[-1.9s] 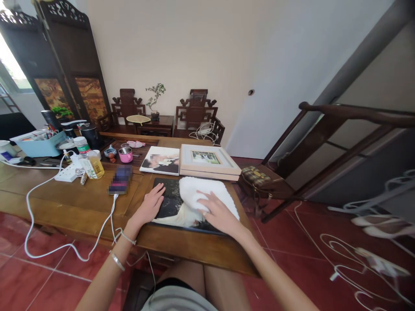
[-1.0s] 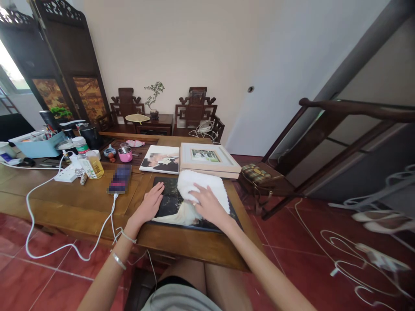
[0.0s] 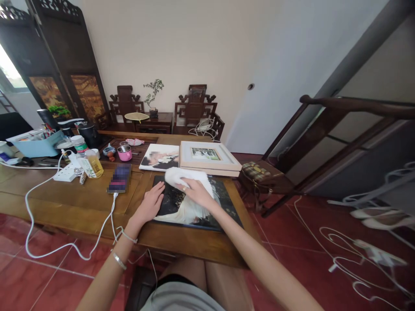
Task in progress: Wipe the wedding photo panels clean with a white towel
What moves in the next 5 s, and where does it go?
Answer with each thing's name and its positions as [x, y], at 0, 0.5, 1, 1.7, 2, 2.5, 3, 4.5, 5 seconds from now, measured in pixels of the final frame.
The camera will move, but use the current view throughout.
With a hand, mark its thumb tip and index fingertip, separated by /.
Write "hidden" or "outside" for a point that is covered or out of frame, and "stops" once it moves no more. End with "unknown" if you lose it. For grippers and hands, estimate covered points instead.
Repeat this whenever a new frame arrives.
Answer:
white towel: [189, 181] [207, 186] [232, 226] [220, 187] [233, 230] [216, 185] [222, 224] [204, 192] [196, 199]
right hand: [178, 185]/[173, 185] [200, 189]/[197, 194] [234, 248]/[229, 253] [214, 199]/[209, 199] [237, 258]/[230, 263] [211, 193]/[209, 198] [226, 252]/[216, 256] [198, 206]/[190, 204] [193, 217]/[183, 215]

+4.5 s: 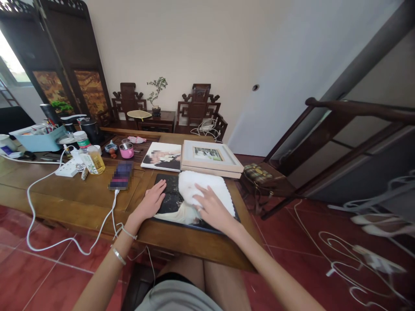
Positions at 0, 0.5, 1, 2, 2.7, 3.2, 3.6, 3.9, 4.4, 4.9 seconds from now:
white towel: [205, 191] [198, 198] [193, 201] [189, 217] [176, 178] [226, 188] [226, 220] [221, 188] [229, 217] [222, 192]
right hand: [198, 205]/[191, 203] [193, 216]/[183, 213] [186, 222]/[177, 218] [191, 244]/[177, 244] [166, 183]/[162, 180] [220, 197]/[214, 196] [224, 238]/[220, 243] [215, 197]/[210, 196] [223, 229]/[219, 232] [216, 203]/[209, 202]

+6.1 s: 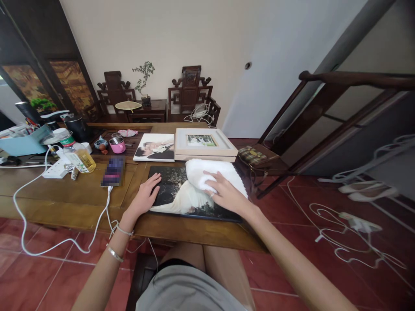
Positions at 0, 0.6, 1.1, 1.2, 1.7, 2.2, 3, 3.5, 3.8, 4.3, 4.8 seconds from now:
white towel: [213, 176] [213, 177] [217, 207] [216, 214] [199, 174] [191, 189] [195, 191] [179, 198] [200, 197] [169, 168] [215, 169]
left hand: [160, 186]/[164, 179] [160, 187]/[165, 179] [161, 186]/[165, 179] [160, 186]/[164, 178] [159, 187]/[164, 177] [159, 187]/[165, 178] [159, 187]/[165, 178] [156, 179]/[159, 170] [161, 185]/[164, 176] [160, 187]/[165, 179] unknown
right hand: [208, 191]/[204, 191] [209, 190]/[205, 192] [212, 229]/[208, 233] [212, 235]/[206, 239] [188, 186]/[186, 185] [183, 205]/[177, 202] [186, 206]/[180, 205] [174, 223]/[164, 223] [193, 212]/[189, 214] [159, 168]/[155, 170] [210, 172]/[209, 179]

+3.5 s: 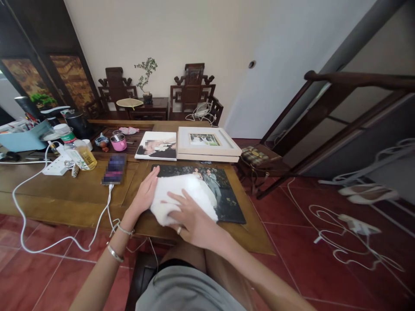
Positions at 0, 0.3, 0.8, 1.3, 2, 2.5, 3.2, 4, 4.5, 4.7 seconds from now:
white towel: [182, 198] [204, 197] [172, 167] [219, 169] [221, 184] [220, 185] [207, 170] [198, 168] [195, 202] [193, 173]
left hand: [158, 177]/[161, 168] [163, 184]/[166, 175] [163, 186]/[167, 178] unknown
right hand: [177, 223]/[167, 223] [197, 212]/[193, 214] [161, 167]/[157, 168] [214, 172]/[213, 178] [216, 194]/[218, 203] [215, 196]/[215, 204] [197, 174]/[198, 182] [188, 175]/[186, 180] [190, 223]/[183, 223] [182, 183]/[178, 182]

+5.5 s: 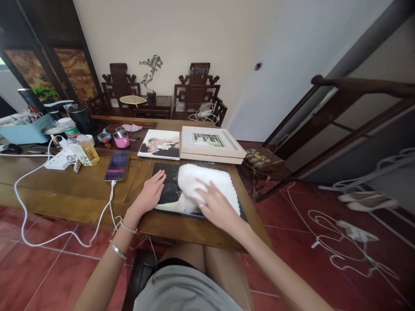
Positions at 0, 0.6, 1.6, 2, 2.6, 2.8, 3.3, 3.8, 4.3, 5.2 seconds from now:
white towel: [207, 187] [193, 202] [219, 173] [224, 175] [225, 179] [224, 171] [234, 210] [227, 185] [222, 185] [209, 181]
right hand: [195, 198]/[190, 197] [189, 226]/[179, 228] [216, 172]/[210, 177] [219, 180]/[218, 187] [220, 187]/[222, 196] [216, 178]/[215, 185] [229, 229]/[236, 239] [218, 196]/[216, 201] [216, 196]/[218, 205] [201, 190]/[201, 197]

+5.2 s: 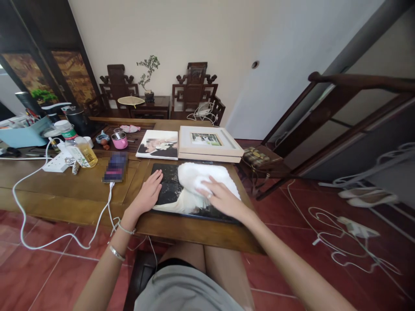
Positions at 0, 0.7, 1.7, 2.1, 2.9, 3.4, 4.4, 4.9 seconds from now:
white towel: [207, 181] [196, 194] [191, 178] [190, 180] [182, 188] [208, 189] [220, 172] [227, 206]
left hand: [162, 185]/[166, 175] [162, 185]/[166, 175] [161, 185]/[166, 175] [161, 185]/[166, 175] [158, 177]/[161, 166] [164, 184]/[168, 176] stops
right hand: [198, 189]/[198, 197] [187, 216]/[181, 218] [180, 189]/[175, 189] [176, 190]/[173, 190] [169, 205]/[165, 203] [198, 201]/[194, 205] [216, 177]/[216, 184] [229, 223]/[232, 230]

